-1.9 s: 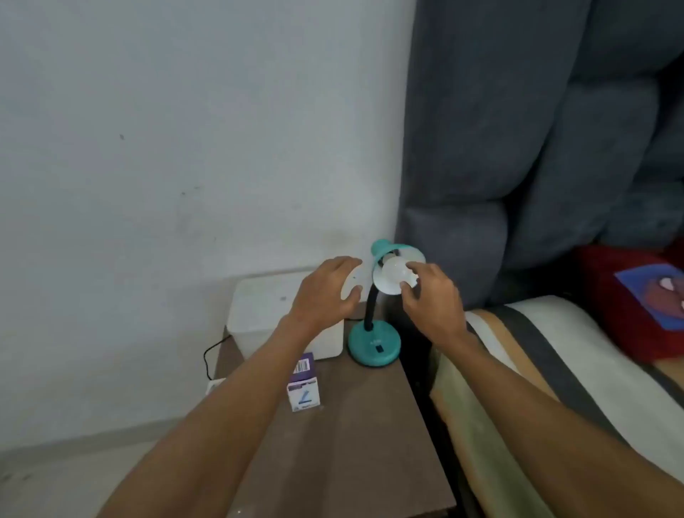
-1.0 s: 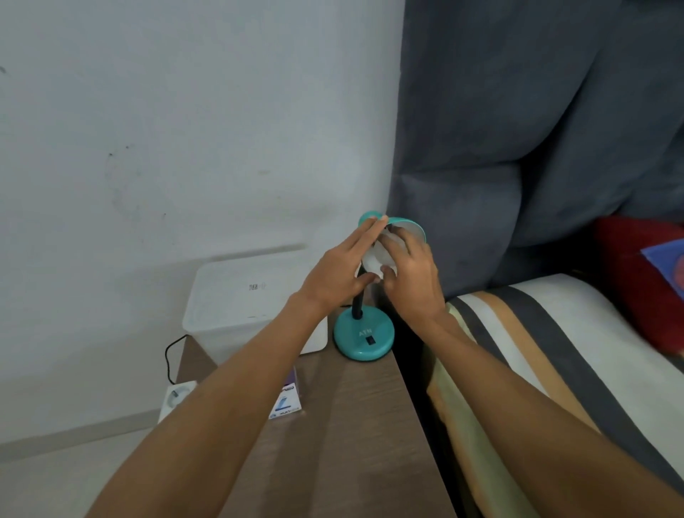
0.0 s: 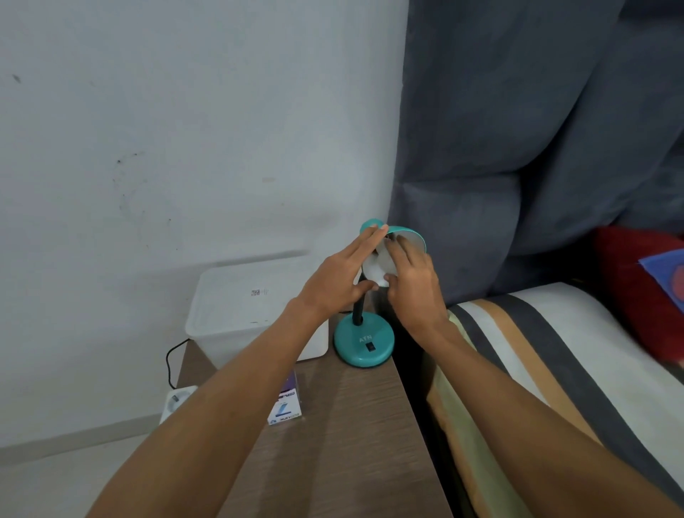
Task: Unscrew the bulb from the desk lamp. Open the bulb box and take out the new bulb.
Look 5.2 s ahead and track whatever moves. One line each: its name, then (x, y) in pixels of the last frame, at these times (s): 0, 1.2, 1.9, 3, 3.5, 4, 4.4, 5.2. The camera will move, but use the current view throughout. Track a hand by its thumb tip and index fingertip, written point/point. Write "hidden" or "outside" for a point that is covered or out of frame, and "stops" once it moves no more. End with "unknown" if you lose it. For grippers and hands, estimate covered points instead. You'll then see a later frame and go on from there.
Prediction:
old white light bulb: (387, 257) (383, 262) (385, 260) (386, 262) (394, 265) (373, 321) (345, 357) (330, 380)
left hand: (378, 285)/(383, 227) (372, 284)/(381, 229) (374, 284)/(382, 227) (372, 286)/(380, 228) (374, 286)/(383, 224) (323, 329)/(301, 280) (295, 375)/(265, 336) (301, 398)/(265, 358)
right hand: (386, 281)/(390, 240) (377, 273)/(394, 238) (384, 282)/(391, 239) (395, 285)/(392, 246) (391, 286)/(401, 251) (371, 340)/(383, 309) (346, 375)/(350, 340) (338, 391)/(335, 355)

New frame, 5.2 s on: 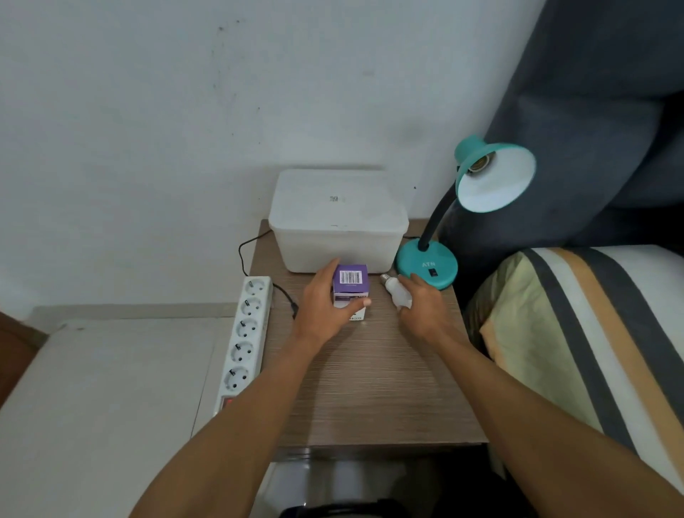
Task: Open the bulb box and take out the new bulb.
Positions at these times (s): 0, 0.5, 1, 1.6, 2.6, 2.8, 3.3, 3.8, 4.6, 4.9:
old white light bulb: (399, 292) (393, 297) (386, 303) stops
new white light bulb: hidden hidden hidden hidden (351, 283) (351, 283) (352, 284) (353, 282) (353, 260) (382, 260)
left hand: (371, 301)/(338, 262) (367, 303)/(335, 260) (362, 305)/(335, 256) (361, 306)/(337, 256) (358, 303)/(321, 256) (360, 307)/(336, 256) stops
right hand: (401, 305)/(402, 272) (356, 286)/(355, 262) (354, 287)/(349, 266) (352, 285)/(348, 264) (358, 246)/(361, 242) (361, 236)/(370, 239) (352, 285)/(345, 267) (354, 288)/(341, 272) (344, 249)/(353, 239) (369, 245)/(368, 245)

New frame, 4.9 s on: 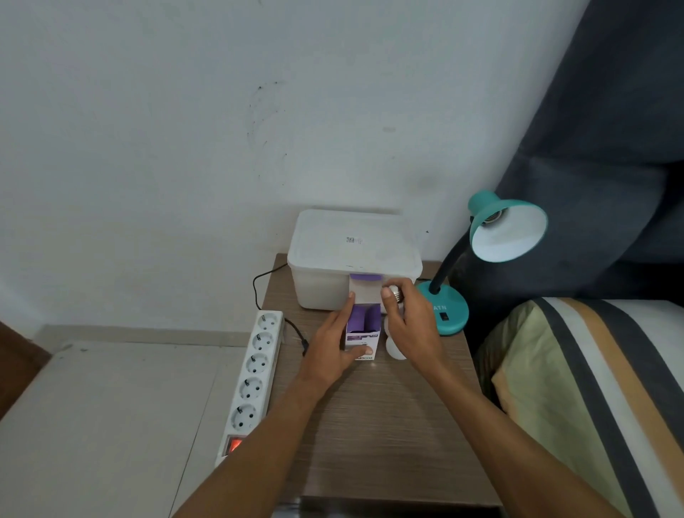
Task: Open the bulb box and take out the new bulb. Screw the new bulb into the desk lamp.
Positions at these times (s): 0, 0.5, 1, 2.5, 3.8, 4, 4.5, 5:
new white light bulb: (397, 304) (394, 343) (395, 359) (420, 328) (507, 236) stops
purple and white bulb box: (363, 331) (362, 331) (364, 330) (361, 315) (380, 332) stops
left hand: (371, 350)/(349, 292) (372, 348)/(339, 289) (370, 350)/(345, 296) (360, 331)/(351, 296) (489, 260)/(504, 196) stops
right hand: (385, 290)/(384, 289) (386, 295)/(375, 297) (383, 315)/(378, 305) (421, 301)/(427, 290) (497, 253)/(516, 219) (499, 255)/(513, 221) (504, 236)/(524, 218) (504, 234)/(523, 219)

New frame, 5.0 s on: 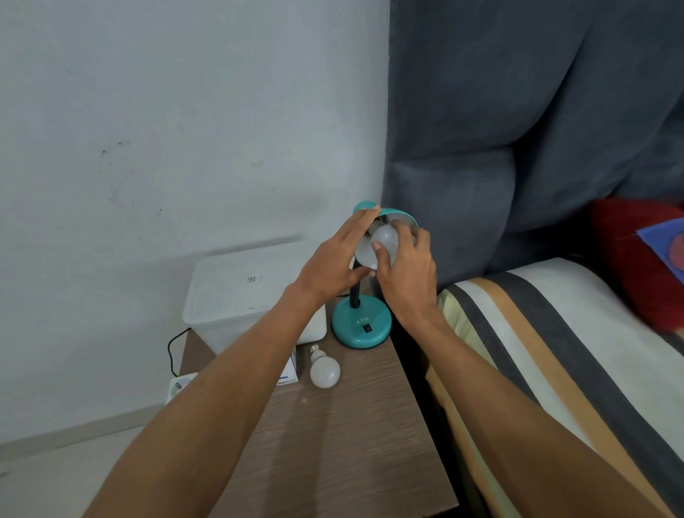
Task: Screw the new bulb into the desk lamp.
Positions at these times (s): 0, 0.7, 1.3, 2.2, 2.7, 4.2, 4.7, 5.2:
left hand: (378, 267)/(374, 210) (374, 268)/(373, 210) (374, 269)/(372, 211) (375, 268)/(373, 212) (374, 267)/(372, 211) (368, 269)/(375, 210) (369, 270)/(372, 203) (254, 282)/(229, 259)
right hand: (379, 242)/(393, 224) (372, 256)/(387, 227) (378, 239)/(399, 225) (382, 237)/(403, 224) (379, 240)/(393, 219) (371, 256)/(384, 221) (384, 233)/(395, 215) (284, 267)/(289, 242)

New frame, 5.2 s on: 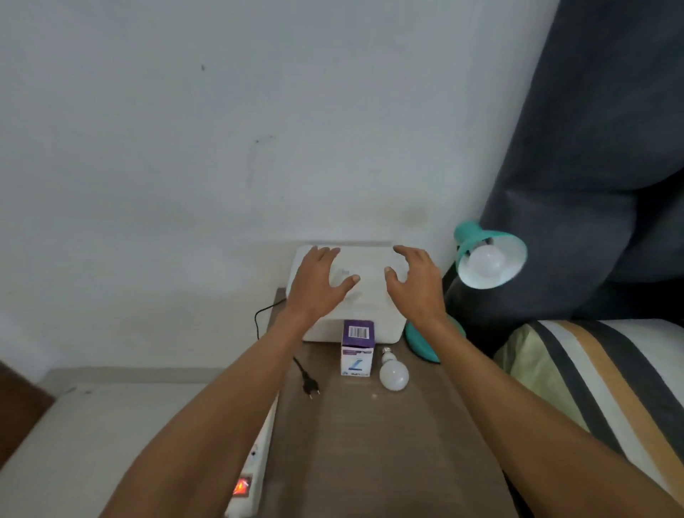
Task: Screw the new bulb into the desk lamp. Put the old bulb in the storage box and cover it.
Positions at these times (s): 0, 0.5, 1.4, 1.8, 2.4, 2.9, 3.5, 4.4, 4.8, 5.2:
old white light bulb: (393, 372) (393, 372) (393, 372) (393, 372) (393, 372) (393, 372) (390, 366) (378, 286) (353, 289) (347, 294)
white storage box lid: (352, 280) (347, 273) (348, 285) (355, 378) (361, 463) stops
left hand: (357, 275)/(335, 250) (326, 286)/(295, 258) (326, 302)/(289, 264) (334, 408)/(281, 351) (341, 483)/(285, 430) (345, 412)/(295, 372) (333, 287)/(282, 260) (339, 295)/(302, 268) (338, 294)/(303, 267) (338, 297)/(297, 265)
right hand: (389, 267)/(396, 246) (379, 286)/(403, 264) (383, 299)/(416, 269) (394, 395)/(433, 356) (395, 479)/(434, 441) (400, 415)/(419, 396) (382, 361)/(392, 353) (373, 295)/(376, 274) (350, 296)/(349, 279) (350, 296)/(358, 278)

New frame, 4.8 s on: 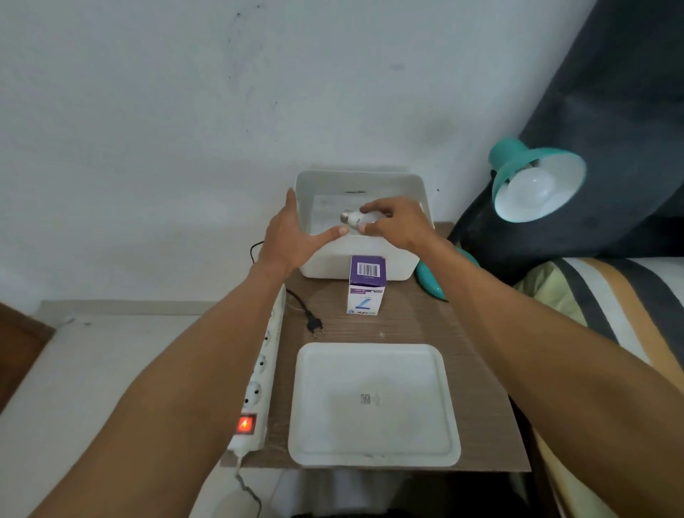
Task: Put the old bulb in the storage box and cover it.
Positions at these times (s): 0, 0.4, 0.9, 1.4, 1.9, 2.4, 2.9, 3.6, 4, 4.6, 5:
white storage box lid: (372, 403) (372, 403) (372, 403) (372, 403) (372, 404) (370, 338) (370, 208) (364, 202) stops
left hand: (349, 227)/(305, 194) (348, 230)/(298, 192) (325, 255)/(269, 230) (348, 381)/(302, 334) (355, 406)/(302, 360) (351, 352)/(289, 302) (353, 215)/(298, 179) (352, 206)/(316, 196) (349, 203)/(316, 198) (348, 198)/(314, 191) (347, 201)/(313, 192)
right hand: (361, 229)/(360, 210) (361, 229)/(369, 209) (407, 236)/(414, 219) (406, 372)/(425, 343) (405, 398)/(429, 366) (409, 334)/(435, 300) (407, 205)/(437, 178) (394, 196)/(418, 181) (393, 192)/(408, 195) (387, 189)/(414, 175) (389, 190)/(415, 175)

